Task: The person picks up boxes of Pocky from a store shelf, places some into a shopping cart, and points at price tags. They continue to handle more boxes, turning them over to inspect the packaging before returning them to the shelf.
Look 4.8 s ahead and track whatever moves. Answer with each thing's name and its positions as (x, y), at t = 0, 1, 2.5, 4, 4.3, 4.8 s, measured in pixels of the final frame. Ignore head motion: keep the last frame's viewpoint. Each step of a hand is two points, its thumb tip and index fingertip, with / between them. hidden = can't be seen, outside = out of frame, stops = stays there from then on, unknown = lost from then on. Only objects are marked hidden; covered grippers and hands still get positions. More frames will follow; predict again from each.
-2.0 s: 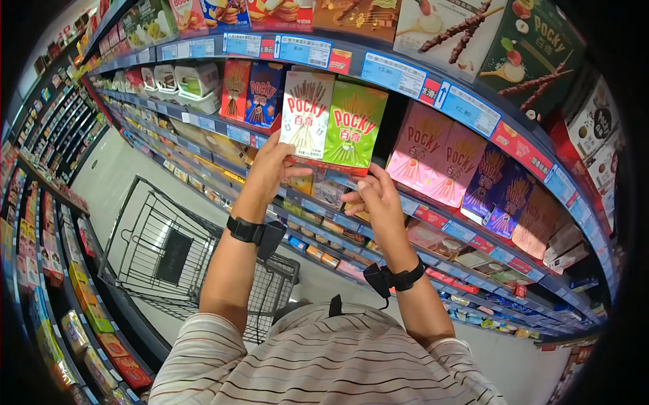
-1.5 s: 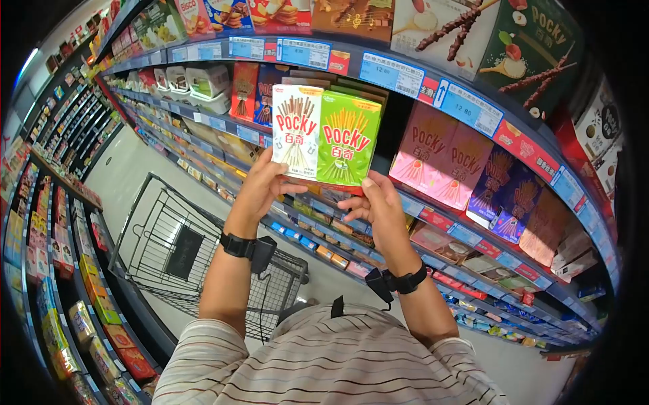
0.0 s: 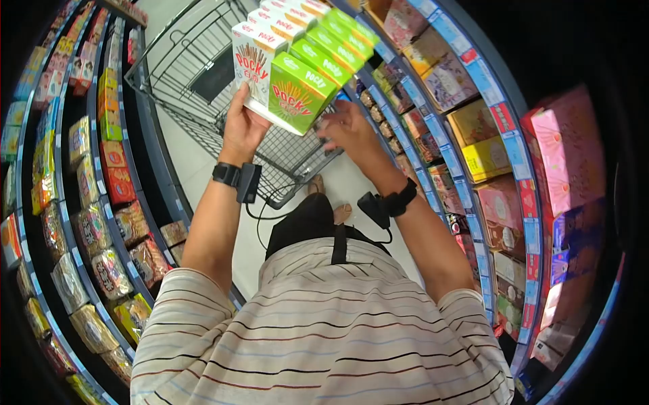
red cardboard display tray: (289, 119) (283, 167) (295, 151) stops
bunch of white and green Pocky boxes: (296, 56) (294, 143) (307, 130) stops
green Pocky box: (298, 95) (301, 156) (314, 131) stops
left hand: (245, 85)/(260, 72) (275, 145)/(277, 153) outside outside outside outside
right hand: (328, 122)/(333, 103) (308, 133)/(315, 137) (426, 43)/(415, 38) (500, 5)/(492, 5) (500, 5)/(491, 2) (496, 7)/(490, 13)

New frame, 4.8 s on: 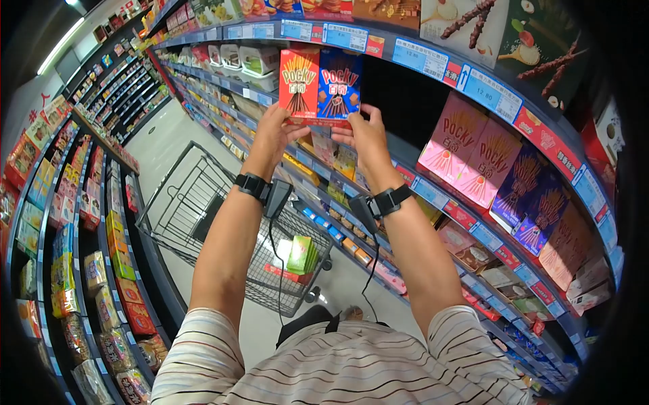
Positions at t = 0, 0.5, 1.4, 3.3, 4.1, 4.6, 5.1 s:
red cardboard display tray: (318, 122) (273, 161) (242, 252) (235, 229) (292, 86) (314, 80) (306, 83)
bunch of red and blue Pocky boxes: (319, 85) (265, 118) (243, 228) (256, 244) stops
left hand: (290, 106)/(297, 102) (237, 154)/(244, 140) (226, 239)/(230, 237) (213, 217)/(214, 224) (223, 178)/(233, 180) (227, 218)/(234, 221) (243, 228)/(247, 233)
right hand: (350, 106)/(357, 107) (294, 152)/(304, 139) (250, 243)/(256, 245) (231, 236)/(240, 233) (267, 129)/(269, 126) (303, 101)/(305, 99) (290, 114)/(290, 109)

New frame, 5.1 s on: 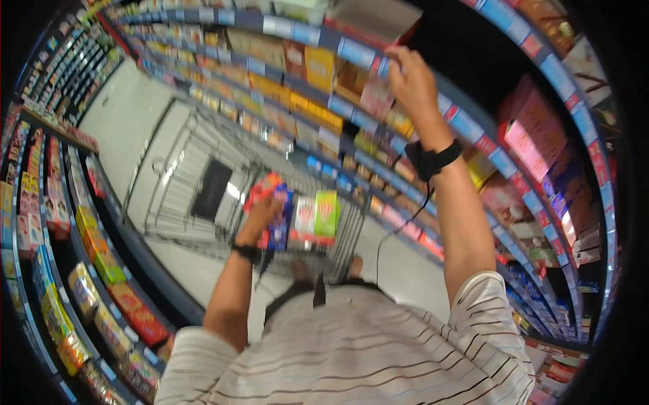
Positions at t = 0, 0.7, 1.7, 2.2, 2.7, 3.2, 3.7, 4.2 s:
red cardboard display tray: (311, 239) (321, 239) (321, 243) (333, 187) (465, 70) (479, 81) stops
left hand: (279, 199)/(280, 203) (313, 247)/(312, 237) (320, 234)/(316, 235) (320, 200)/(321, 179) (449, 109)/(465, 104) (484, 115)/(483, 102) (485, 125)/(490, 106) (409, 80)/(408, 63)
right hand: (394, 61)/(390, 54) (347, 230)/(346, 229) (360, 239)/(357, 241) (377, 207)/(369, 204) (464, 190)/(453, 180) (487, 192)/(478, 182) (466, 195)/(456, 190) (490, 169)/(488, 157)

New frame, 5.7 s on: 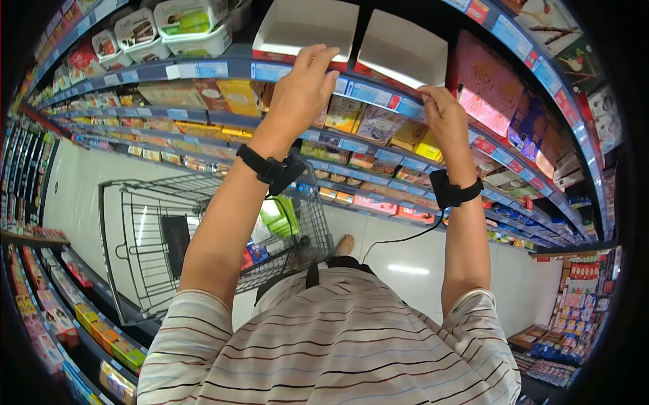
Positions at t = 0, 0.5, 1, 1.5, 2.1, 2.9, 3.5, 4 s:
red cardboard display tray: (403, 51) (408, 67) stops
red cardboard display tray: (306, 30) hidden hidden hidden hidden (323, 41) stops
green Pocky box: (272, 212) (272, 212) (272, 212) (268, 204) (270, 208) (309, 195) (363, 179) (360, 172)
left hand: (334, 74)/(334, 53) (226, 167)/(222, 159) (265, 223)/(257, 231) (285, 216)/(263, 215) (277, 217)/(271, 218) (287, 219)/(323, 205) (354, 202)/(360, 190) (349, 198)/(356, 185)
right hand: (428, 98)/(423, 89) (430, 99)/(427, 89) (346, 182)/(341, 177) (344, 214)/(340, 208) (327, 210)/(323, 205) (335, 196)/(326, 202) (393, 188)/(389, 191) (395, 182)/(386, 183)

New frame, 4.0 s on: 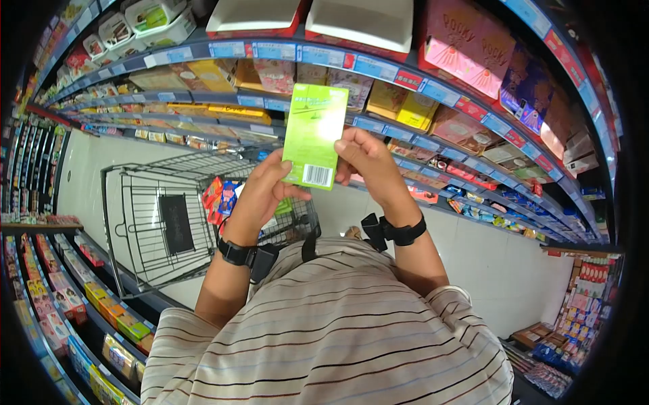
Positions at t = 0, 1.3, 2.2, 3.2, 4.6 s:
green Pocky box: (314, 137) (341, 134) (320, 122) (328, 121) (329, 127)
left hand: (288, 162)/(303, 150) (311, 165)/(304, 137) (305, 159)/(308, 146) (305, 162)/(301, 129) (304, 165)/(303, 134)
right hand: (339, 143)/(335, 146) (356, 131)/(335, 130) (352, 137)/(338, 134) (357, 137)/(342, 129) (358, 142)/(345, 133)

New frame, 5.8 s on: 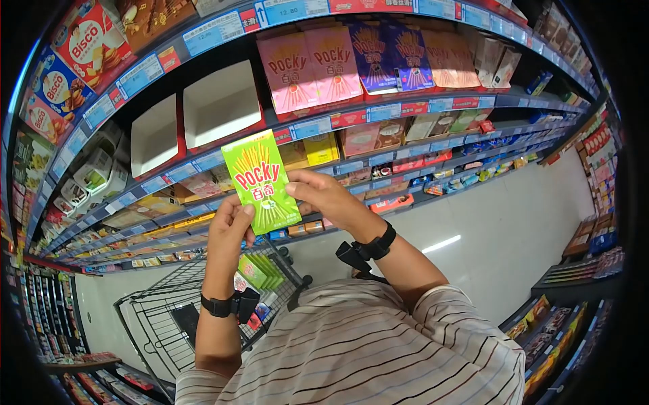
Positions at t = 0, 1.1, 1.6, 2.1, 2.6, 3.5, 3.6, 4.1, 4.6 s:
green Pocky box: (261, 182) (293, 180) (303, 167) (322, 164) (295, 191) (232, 158) (232, 156) (230, 143) (213, 118)
left hand: (250, 205)/(252, 198) (249, 190)/(296, 160) (263, 175)/(312, 149) (342, 194)/(298, 163) (270, 204)/(272, 196) (210, 169)/(222, 168) (209, 166)/(223, 166) (206, 153)/(220, 154) (192, 128)/(204, 129)
right hand: (288, 186)/(277, 185) (337, 198)/(321, 195) (371, 171)/(356, 168) (341, 179)/(326, 165) (307, 176)/(297, 176) (268, 178)/(262, 176) (267, 177)/(261, 175) (267, 163)/(260, 162) (266, 150)/(258, 150)

